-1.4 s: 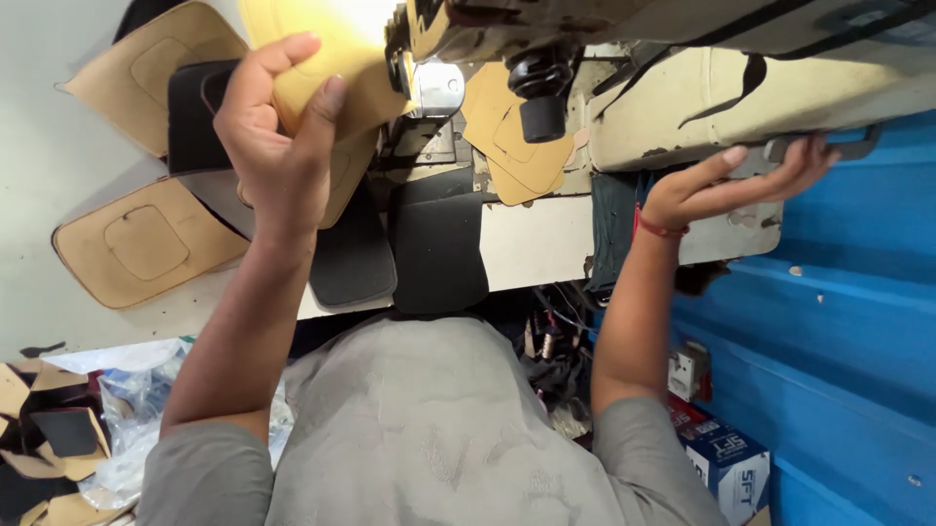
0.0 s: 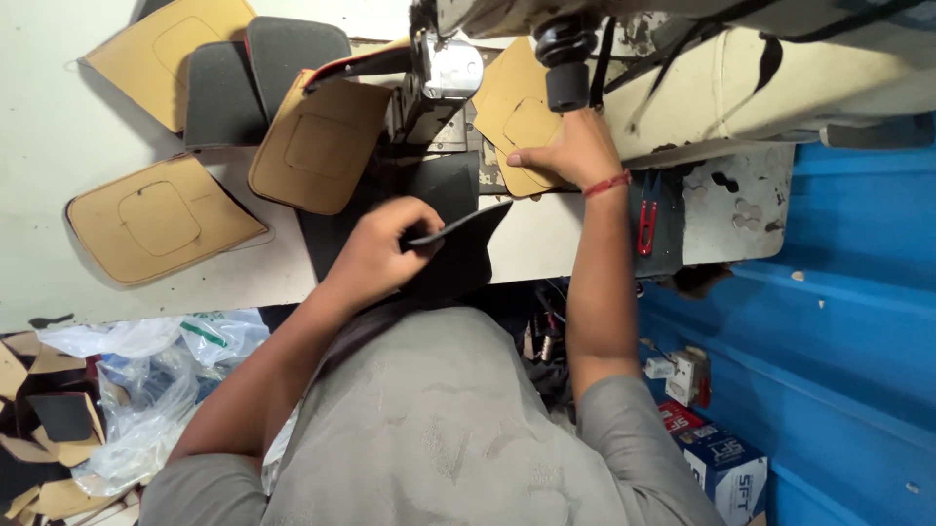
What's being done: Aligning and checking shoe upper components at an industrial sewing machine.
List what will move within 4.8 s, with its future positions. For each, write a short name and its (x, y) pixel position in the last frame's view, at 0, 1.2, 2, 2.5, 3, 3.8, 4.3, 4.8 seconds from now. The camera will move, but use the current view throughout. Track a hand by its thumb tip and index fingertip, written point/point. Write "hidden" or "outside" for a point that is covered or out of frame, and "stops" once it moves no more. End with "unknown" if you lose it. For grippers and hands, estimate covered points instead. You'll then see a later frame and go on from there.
tan shoe panel with stitched square: (524, 124) (523, 175) (419, 217) (406, 219) (390, 204) (363, 171) (364, 170) (371, 162)
black lining panel: (456, 226) (417, 211) (444, 199) (464, 190) (450, 193) hidden hidden hidden
left hand: (427, 246)/(427, 229) (397, 205)/(397, 176) (356, 184)/(404, 174) (381, 209)/(393, 180) (363, 197)/(375, 164) (347, 149)/(349, 118) (347, 147)/(347, 105) (349, 136)/(350, 91)
right hand: (512, 161)/(553, 96) (514, 211)/(544, 189) (465, 242)/(458, 249) (451, 246)/(452, 254) (454, 229)/(465, 213) (726, 176)/(763, 161) (789, 145)/(853, 128) (740, 170)/(774, 137)

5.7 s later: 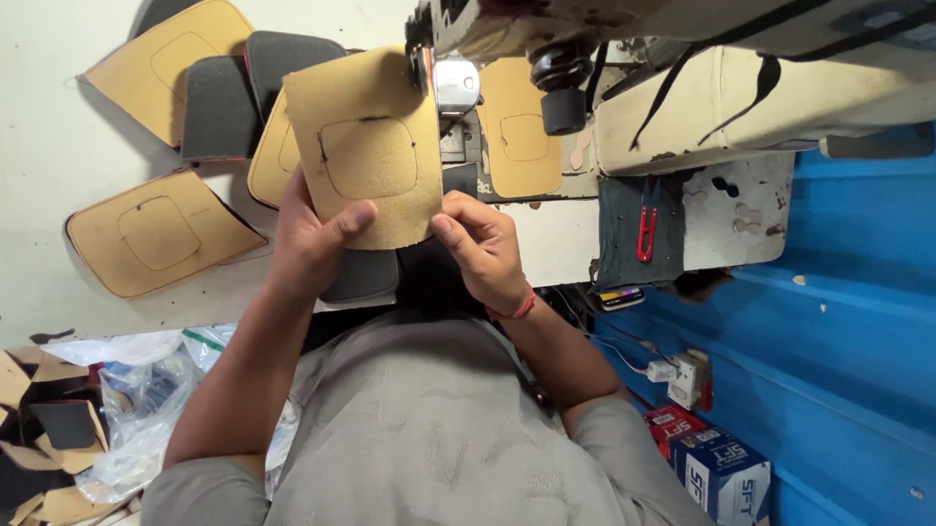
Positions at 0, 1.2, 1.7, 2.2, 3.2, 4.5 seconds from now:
tan shoe panel with stitched square: (366, 150) (349, 72) (344, 70) (326, 121) (321, 69) (360, 140)
left hand: (359, 196)/(363, 157) (350, 94)/(371, 70) (351, 87)/(349, 69) (360, 160)/(359, 143) (355, 106)/(381, 104) (357, 183)/(300, 132)
right hand: (438, 223)/(430, 231) (425, 180)/(415, 184) (433, 235)/(435, 233) (429, 236)/(432, 233) (426, 241)/(428, 238) (432, 224)/(422, 219)

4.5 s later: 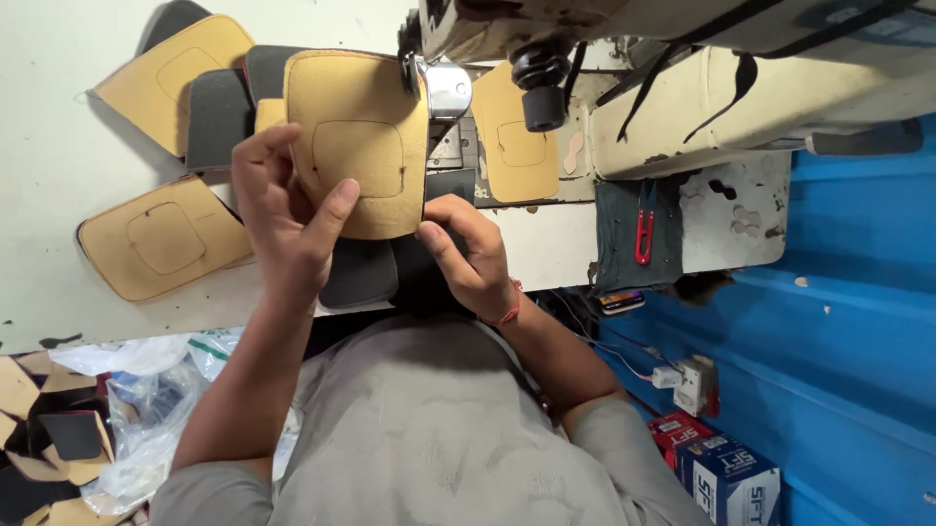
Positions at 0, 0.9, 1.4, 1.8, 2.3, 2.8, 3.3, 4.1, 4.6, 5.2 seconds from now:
tan shoe panel with stitched square: (357, 146) (351, 97) (342, 46) (338, 37) (362, 79) stops
tan shoe panel with stitched square: (516, 140) (516, 140) (516, 140) (516, 140) (516, 140) (516, 140) (511, 141) (537, 139) (533, 140) (518, 187)
black lining panel: (424, 263) (424, 263) (424, 263) (424, 263) (424, 263) (424, 263) (425, 240) (427, 288) (440, 276) (437, 270)
sewn tan and black panel: (269, 117) (269, 117) (269, 117) (269, 117) (260, 139) (245, 139) stops
stack of dark rounded panels: (361, 273) (361, 273) (361, 273) (361, 273) (364, 265) (284, 223) (277, 237) stops
grey sewing machine lever: (866, 142) (866, 142) (876, 133) (835, 153) (875, 137) (857, 148) stops
left hand: (352, 188)/(295, 139) (368, 156)/(323, 109) (360, 92)/(312, 43) (359, 77)/(310, 22) (370, 218)/(337, 152) (346, 207)/(335, 168) (421, 258)/(408, 232) (430, 286)/(432, 255) (443, 277)/(444, 247) (436, 264)/(436, 236)
right hand: (428, 228)/(418, 223) (435, 171)/(420, 181) (795, 143)/(838, 122) (757, 154)/(816, 141) (766, 146)/(840, 133) (519, 191)/(549, 156) (509, 165)/(543, 123) (543, 163)/(582, 134) (570, 157)/(595, 112) (536, 186)/(543, 162)

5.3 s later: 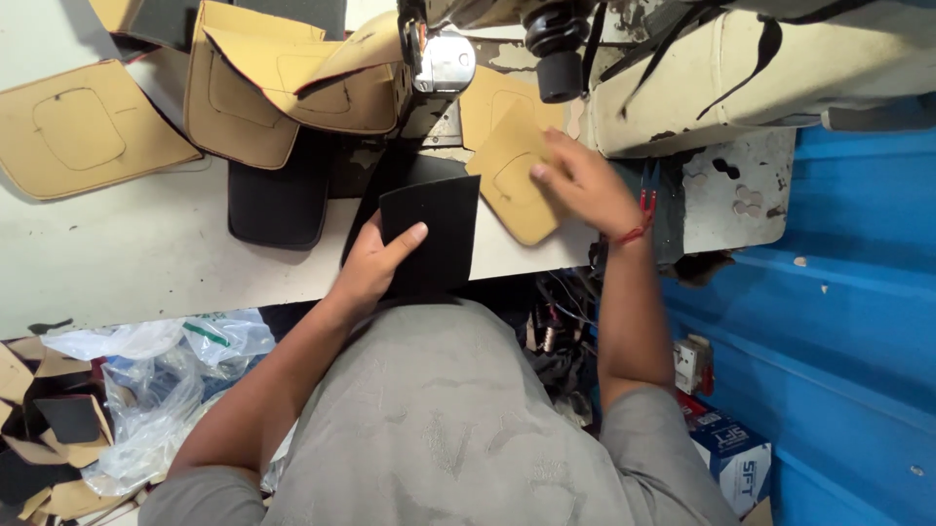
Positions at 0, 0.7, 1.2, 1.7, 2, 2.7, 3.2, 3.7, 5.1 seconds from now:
tan shoe panel with stitched square: (522, 175) (410, 214) (394, 206) (381, 194) (363, 182) (362, 163) (364, 162) (366, 163) (360, 141)
black lining panel: (430, 234) (452, 153) hidden hidden hidden hidden hidden hidden hidden
left hand: (424, 231)/(426, 207) (358, 195)/(403, 176) (365, 202)/(381, 172) (353, 192)/(373, 162) (352, 174)/(354, 145) (348, 146)/(353, 116) (348, 147)/(356, 122) (349, 140)/(359, 117) (354, 184)/(361, 159)
right hand: (540, 165)/(546, 156) (456, 223)/(456, 210) (452, 216)/(457, 195) (444, 202)/(439, 201) (434, 186)/(427, 189) (787, 129)/(811, 111) (767, 118)/(786, 108) (791, 116)/(858, 102) (433, 225)/(420, 224)

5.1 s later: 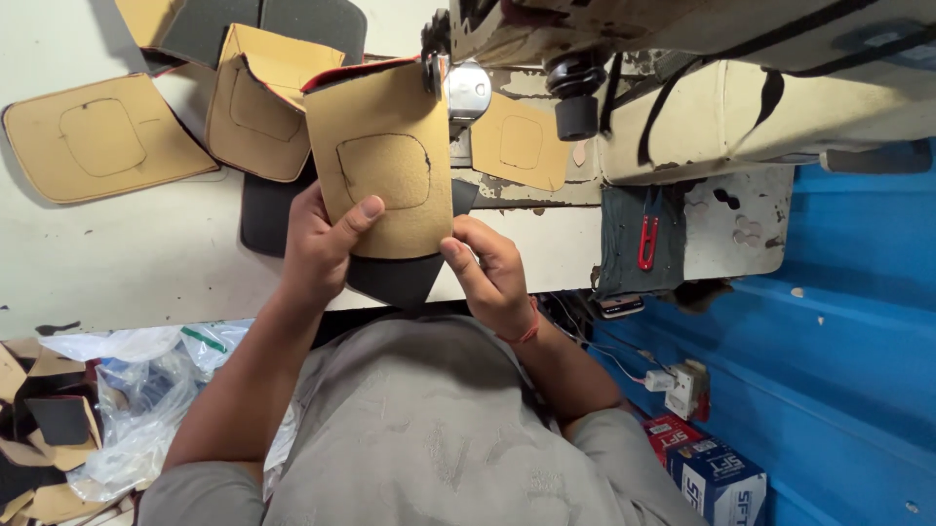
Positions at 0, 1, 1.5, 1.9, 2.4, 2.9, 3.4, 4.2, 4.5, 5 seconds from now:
tan shoe panel with stitched square: (383, 164) (361, 59) (342, 111) (347, 106) (342, 86) (367, 137) (380, 151) (374, 73) (365, 48) (334, 29)
grey sewing machine lever: (875, 159) (875, 159) (875, 159) (875, 159) (875, 159) (875, 159) (875, 159) (875, 159) (837, 170) (871, 159)
left hand: (373, 202)/(379, 177) (360, 81)/(367, 52) (376, 143)/(365, 120) (407, 136)/(403, 120) (362, 116)/(396, 121) (451, 296)/(436, 251) (361, 171)/(319, 118) (388, 110)/(334, 53) (383, 76)/(328, 17) (287, 38)/(268, 6)
right hand: (447, 244)/(434, 242) (425, 193)/(405, 196) (427, 228)/(414, 227) (426, 235)/(417, 231) (423, 239)/(418, 234) (441, 234)/(429, 227) (433, 229)/(421, 238) (596, 180)/(595, 164) (768, 171)/(824, 160) (784, 165)/(841, 151)

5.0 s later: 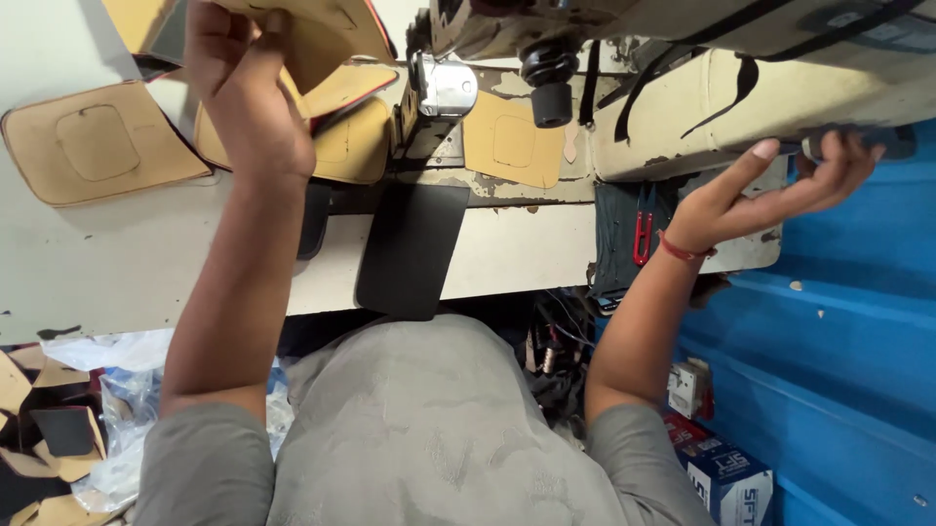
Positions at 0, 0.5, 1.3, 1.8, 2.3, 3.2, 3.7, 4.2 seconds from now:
tan shoe panel with stitched square: (322, 29) (328, 142) (331, 157) (278, 119) (103, 64) (342, 150) (355, 163) (355, 150)
grey sewing machine lever: (858, 145) (844, 145) (823, 151) stops
left hand: (275, 39)/(255, 8) (315, 98)/(297, 122) (327, 104)/(304, 79) (287, 147)/(249, 123) (132, 103)/(103, 102) (339, 190)/(287, 128) (348, 184)/(336, 118) (351, 173)/(332, 106)

